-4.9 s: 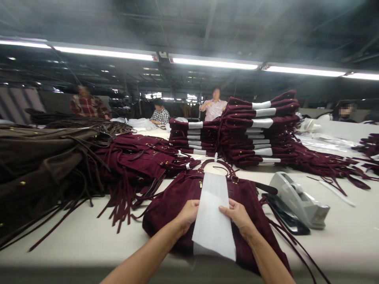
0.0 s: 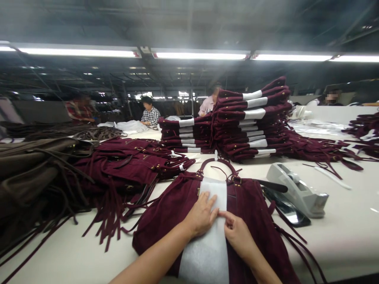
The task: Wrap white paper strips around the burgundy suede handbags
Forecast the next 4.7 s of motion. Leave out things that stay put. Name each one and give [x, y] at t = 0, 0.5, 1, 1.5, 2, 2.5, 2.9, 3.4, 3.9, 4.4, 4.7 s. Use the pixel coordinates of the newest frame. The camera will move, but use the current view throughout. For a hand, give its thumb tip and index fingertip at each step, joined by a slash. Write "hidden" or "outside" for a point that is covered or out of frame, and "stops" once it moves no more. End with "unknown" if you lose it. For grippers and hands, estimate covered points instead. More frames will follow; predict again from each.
white paper strip: [208, 229] [210, 229] [211, 231] [210, 232] [210, 221] [211, 217] stops
piece of clear tape: hidden hidden hidden hidden hidden hidden hidden [320, 176] [329, 208] [273, 188] [222, 182]
left hand: [217, 210]/[215, 196] [222, 220]/[221, 201] [222, 223]/[222, 204] [220, 221]/[222, 202] [219, 217]/[223, 201] [219, 216]/[224, 204] [219, 216]/[224, 203] [219, 216]/[223, 203] [218, 217]/[223, 203] [221, 221]/[224, 204] [221, 222]/[223, 206]
right hand: [224, 227]/[215, 215] [227, 220]/[229, 205] [235, 219]/[234, 214] [222, 190]/[223, 181] [220, 185]/[221, 189] [259, 176]/[254, 173] [308, 181]/[311, 189] [318, 176]/[320, 182] [329, 204]/[324, 210] [279, 190]/[277, 190] [221, 179]/[223, 182]

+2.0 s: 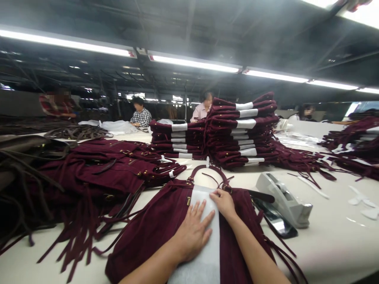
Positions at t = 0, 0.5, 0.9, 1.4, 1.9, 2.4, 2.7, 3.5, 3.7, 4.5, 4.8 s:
piece of clear tape: hidden hidden hidden [306, 188] [314, 219] [265, 199] [214, 192] [208, 198] [209, 197] stops
right hand: [212, 194]/[212, 198] [251, 186]/[246, 183] [296, 191]/[298, 199] [305, 187]/[306, 193] [315, 215]/[310, 220] [271, 202]/[268, 201] [214, 189]/[216, 191] [209, 194]/[211, 192] [209, 194]/[211, 193] [213, 208]/[219, 209] [218, 205]/[218, 203]

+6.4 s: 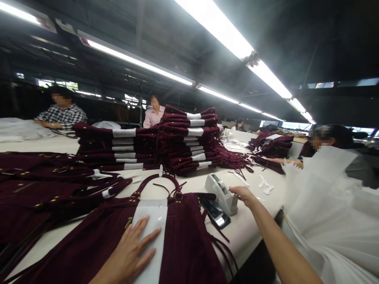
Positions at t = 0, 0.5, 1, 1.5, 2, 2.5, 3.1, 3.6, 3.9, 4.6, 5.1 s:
burgundy suede handbag: [143, 246] [143, 246] [143, 246] [143, 246] [143, 246] [143, 246] [143, 246] [143, 246] [143, 246] [136, 272] [140, 250]
white paper strip: [146, 241] [146, 241] [146, 241] [146, 241] [146, 241] [146, 241] [146, 241] [146, 241] [146, 241] [132, 277] [140, 248]
piece of clear tape: hidden [241, 201] [222, 197] [151, 203] [148, 208] [146, 213] hidden hidden hidden hidden hidden
left hand: [153, 249]/[159, 229] [153, 248]/[159, 230] [153, 256]/[160, 232] [154, 257]/[160, 234] [153, 258]/[159, 233] [154, 257]/[159, 233] [154, 260]/[156, 241] [154, 255]/[155, 245] [146, 265]/[150, 254] outside outside
right hand: [229, 187]/[230, 190] [241, 199]/[242, 206] [223, 200]/[224, 200] [152, 200]/[154, 201] unknown

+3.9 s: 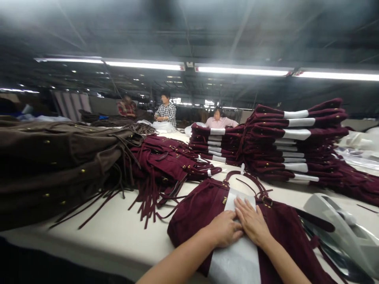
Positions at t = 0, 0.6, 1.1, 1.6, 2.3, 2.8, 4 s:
burgundy suede handbag: [240, 241] [240, 235] [237, 222] [241, 243] [236, 236] [243, 234] [234, 235]
white paper strip: [238, 241] [238, 234] [238, 221] [235, 237] [235, 238] [241, 231] [233, 232]
left hand: [244, 236]/[244, 231] [188, 206]/[187, 202] [182, 212]/[183, 218] [173, 213]/[178, 213] [177, 214]/[185, 207] unknown
right hand: [236, 211]/[233, 202] [216, 200]/[209, 192] [202, 194]/[196, 197] [198, 189]/[195, 188] [331, 273]/[329, 270] outside outside/[320, 272]

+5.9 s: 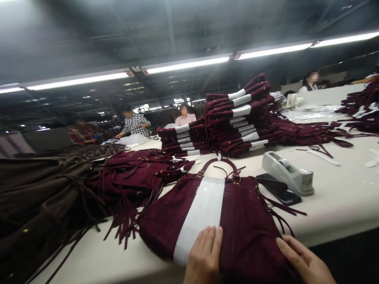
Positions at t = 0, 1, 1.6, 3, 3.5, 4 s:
burgundy suede handbag: [207, 221] [197, 217] [205, 220] [205, 221] [206, 215] [203, 201]
white paper strip: [203, 219] [189, 218] [204, 219] [203, 220] [207, 216] [206, 202]
right hand: [276, 241]/[268, 239] [229, 193]/[225, 189] [240, 191]/[239, 183] [268, 252]/[285, 239] [295, 272]/[293, 258] [263, 204]/[263, 206]

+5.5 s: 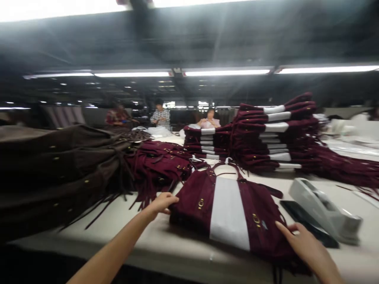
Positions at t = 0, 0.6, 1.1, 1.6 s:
left hand: [179, 200]/[175, 202] [178, 196]/[178, 201] [180, 200]/[178, 199] [187, 203]/[190, 193]

